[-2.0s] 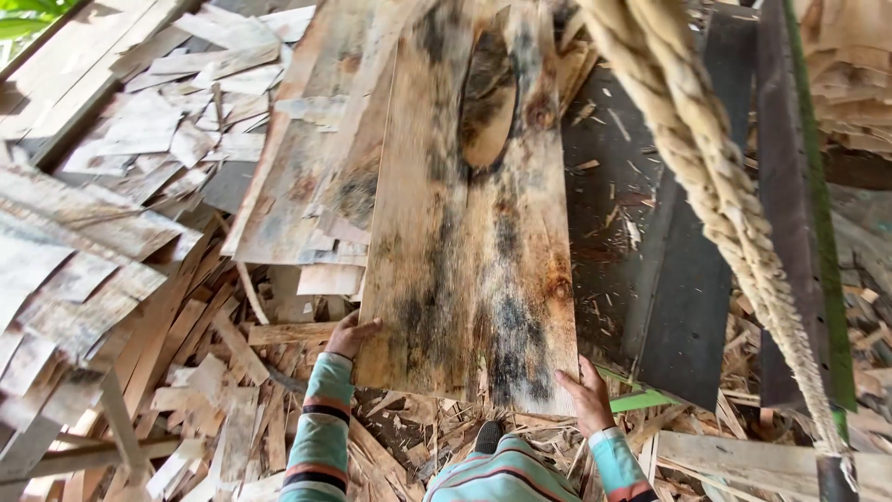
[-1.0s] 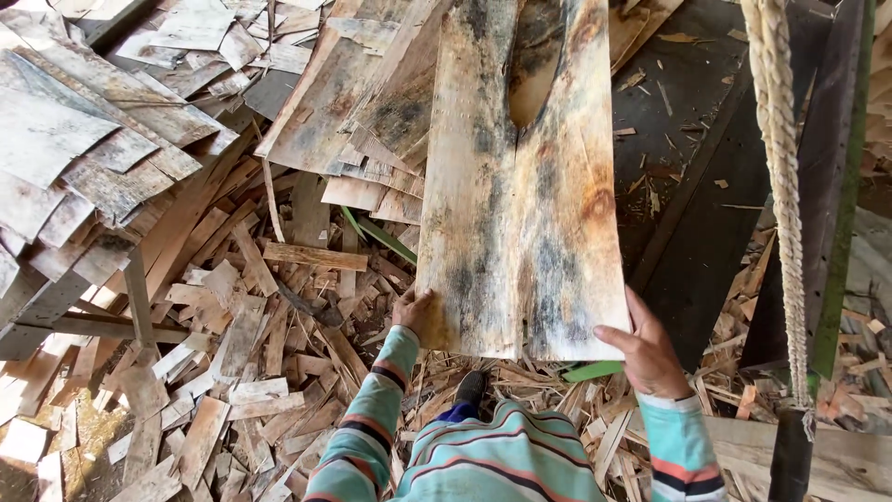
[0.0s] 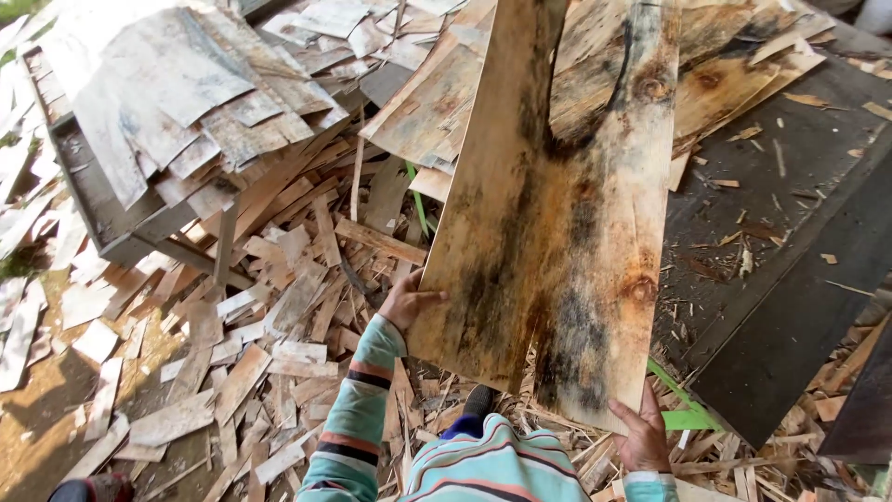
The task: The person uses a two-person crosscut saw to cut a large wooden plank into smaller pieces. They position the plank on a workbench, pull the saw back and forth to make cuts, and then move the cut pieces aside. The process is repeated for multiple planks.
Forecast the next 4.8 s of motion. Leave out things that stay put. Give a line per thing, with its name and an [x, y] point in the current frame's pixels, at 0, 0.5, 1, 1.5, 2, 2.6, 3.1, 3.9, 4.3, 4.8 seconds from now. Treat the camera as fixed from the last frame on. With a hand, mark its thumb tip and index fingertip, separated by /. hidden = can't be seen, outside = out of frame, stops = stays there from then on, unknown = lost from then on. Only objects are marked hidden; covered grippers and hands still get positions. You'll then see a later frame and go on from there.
wide veneer sheet with oval hole: [557, 195] [569, 219] [535, 212] [478, 222] [515, 221] [517, 214] [506, 190] [489, 156] [539, 146] [562, 142]
left hand: [442, 291]/[444, 270] [434, 284]/[444, 267] [348, 236]/[359, 230] [306, 226]/[315, 217] [307, 196]/[320, 180] [322, 115]/[323, 118] [377, 215]/[396, 230] [352, 134]/[361, 135] [409, 94]/[417, 103] [489, 147]/[460, 146]
right hand: [613, 401]/[628, 366] [588, 438]/[622, 410] [489, 441]/[537, 440] [467, 426]/[513, 421] [450, 435]/[512, 427] [319, 334]/[326, 305] [505, 310]/[518, 308] [582, 280]/[581, 277] [591, 275]/[590, 275] [650, 436]/[651, 427]

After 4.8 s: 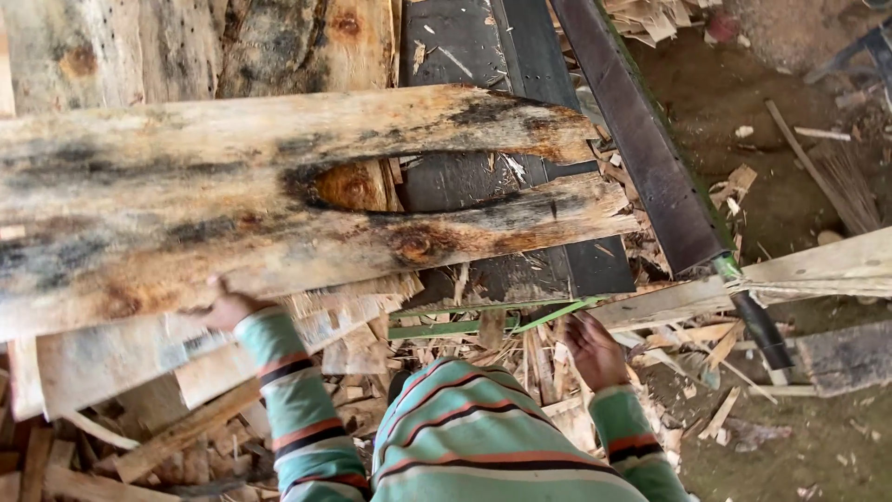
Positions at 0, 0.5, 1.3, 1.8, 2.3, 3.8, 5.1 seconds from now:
wide veneer sheet with oval hole: [286, 202] [281, 208] [296, 175] [314, 168] [323, 183] [329, 190] [345, 263]
green cutter blade with black handle: [648, 139] [655, 152] [665, 152] [672, 154] [650, 158] [665, 159] [656, 139]
left hand: [223, 279]/[189, 309] [433, 253]/[432, 258] [412, 237]/[407, 242] [418, 240]/[416, 244] [421, 239]/[417, 245] [399, 267]/[390, 264] [300, 375]/[306, 364]
right hand: [589, 323]/[580, 315] [750, 311]/[718, 303] [707, 314]/[704, 286] [711, 305]/[712, 282] [692, 313]/[700, 290] [698, 319]/[708, 310] [538, 273]/[546, 272]

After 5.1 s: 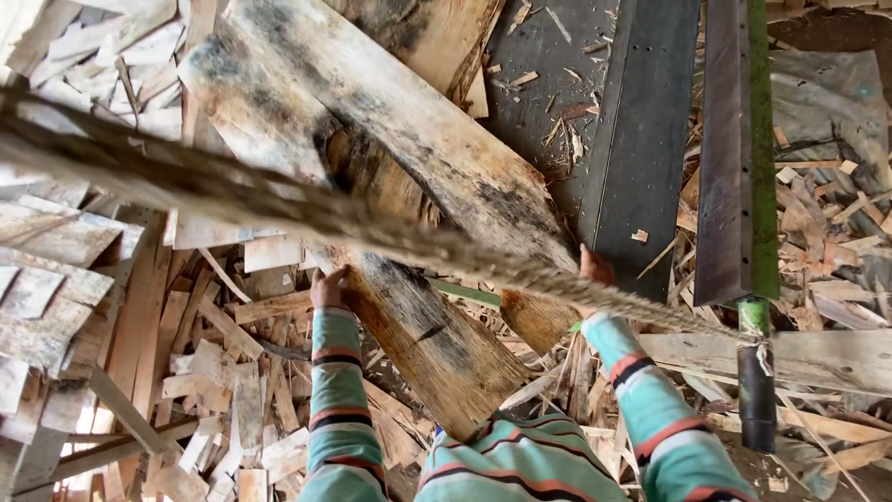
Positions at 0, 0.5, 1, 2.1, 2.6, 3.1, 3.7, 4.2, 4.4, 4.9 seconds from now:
wide veneer sheet with oval hole: [390, 188] [383, 195] [477, 162] [560, 165] [563, 158] [564, 154] [570, 149] [574, 158] [572, 159] [572, 183]
green cutter blade with black handle: [739, 160] [739, 160] [739, 160] [733, 151] [743, 162] [747, 159] [744, 143] [736, 170] [762, 175] [800, 196]
left hand: [337, 269]/[345, 262] [331, 257]/[303, 246] [391, 178]/[377, 156] [521, 333]/[513, 327] [523, 304]/[523, 301] [543, 268]/[537, 258] [569, 261]/[566, 230] [573, 260]/[567, 221] [574, 253]/[568, 215] [582, 247]/[571, 205]
right hand: [571, 261]/[583, 265] [538, 264]/[558, 241] [598, 316]/[608, 297] [718, 380]/[726, 366] [724, 377]/[739, 344] [720, 375]/[746, 340] [722, 370]/[743, 335] [699, 369]/[725, 342] [721, 373]/[744, 342] [722, 379]/[743, 349]

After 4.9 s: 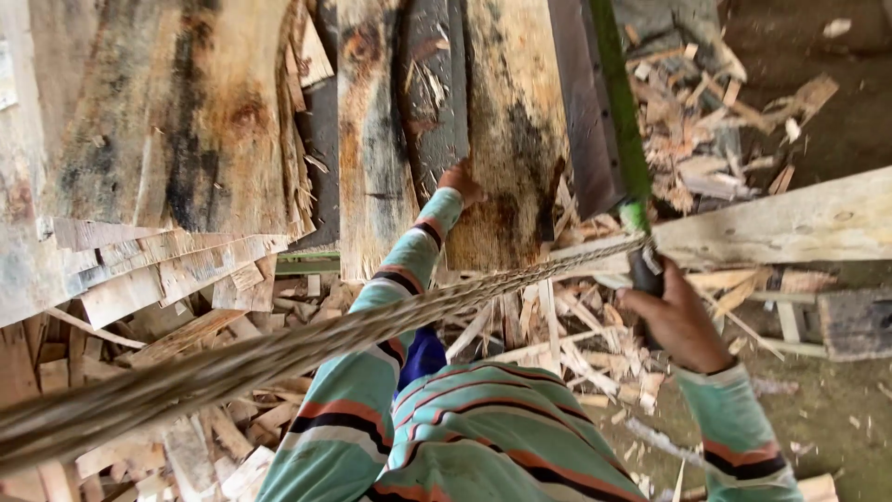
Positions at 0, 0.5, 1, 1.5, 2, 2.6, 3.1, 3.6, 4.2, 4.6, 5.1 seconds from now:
wide veneer sheet with oval hole: [460, 132] [456, 138] [437, 122] [453, 142] [445, 114] [428, 115] [217, 150] outside outside stops
green cutter blade with black handle: [599, 112] [595, 109] [569, 91] [448, 86] stops
left hand: [485, 196]/[466, 155] [482, 194]/[465, 162] [453, 217]/[429, 186] [330, 241]/[324, 234] [347, 208]/[350, 204] [309, 222]/[340, 208] [220, 330]/[203, 311] outside [138, 378]/[134, 375] [104, 320]/[125, 294] outside
right hand: [619, 298]/[635, 263] [585, 302]/[596, 293] [627, 276]/[609, 274] [535, 269]/[536, 266] [526, 272]/[524, 267] [504, 334]/[492, 314] [432, 270]/[438, 258] [150, 268]/[135, 266] [146, 315]/[150, 306] [248, 321]/[251, 312] [278, 312]/[280, 299]

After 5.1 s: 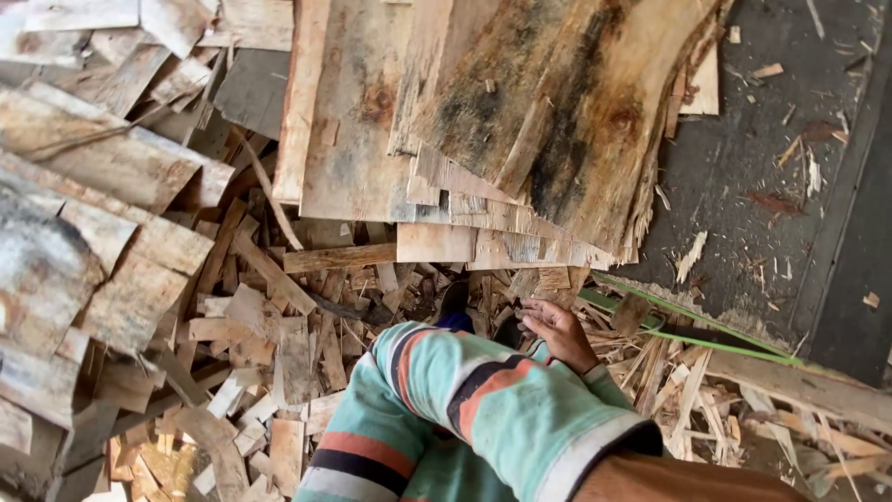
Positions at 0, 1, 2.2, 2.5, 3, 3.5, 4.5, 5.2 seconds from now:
veneer sheet with two knots: [606, 119] [596, 80] [727, 84] [735, 102] [675, 168] [675, 270] [673, 293] [849, 277]
narrow veneer strip: hidden [522, 126] [787, 95] [795, 208] [683, 291] [679, 322] [733, 440] [732, 439]
left hand: outside [508, 198]/[490, 166] [491, 159]/[475, 119] [481, 162]/[479, 125] [551, 249]/[547, 219] [527, 319]/[538, 306] [537, 333]/[545, 345] [663, 352]/[668, 353]
right hand: [527, 321]/[522, 305] [526, 233]/[549, 203] [688, 230]/[696, 245] [698, 267]/[706, 259] [562, 348]/[573, 330] [602, 400]/[652, 388] [666, 490]/[672, 490] [713, 493]/[721, 484]

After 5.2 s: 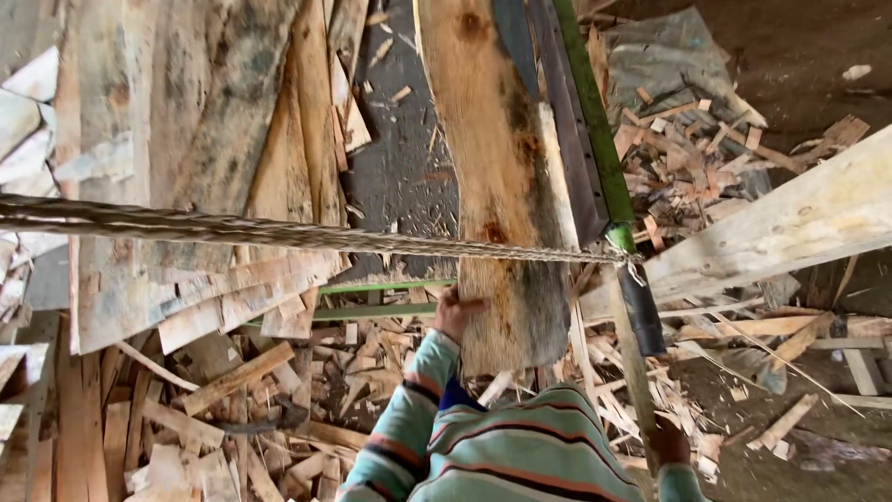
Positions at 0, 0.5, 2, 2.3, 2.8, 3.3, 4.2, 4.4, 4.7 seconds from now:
green cutter blade with black handle: [583, 125] [593, 150] [573, 149] [590, 118] [580, 105] [589, 104] [584, 112] [586, 107] [582, 118]
veneer sheet with two knots: [499, 181] [512, 201] [514, 147] [492, 146] [492, 152] [484, 104] [511, 167] [516, 170] [517, 150]
left hand: [480, 311]/[483, 309] [505, 325]/[482, 305] [496, 228]/[480, 214] [480, 257]/[460, 235] [557, 270]/[529, 240] [504, 227]/[496, 202] [505, 296]/[488, 276] [513, 303]/[493, 279] [496, 252]/[496, 248]
right hand: [647, 426]/[658, 414] [666, 306]/[648, 289] [588, 324]/[607, 309] [633, 308]/[642, 289] [621, 305]/[640, 299] [624, 309]/[645, 305] [628, 299]/[638, 291] [643, 299]/[644, 282] [626, 296]/[636, 284]

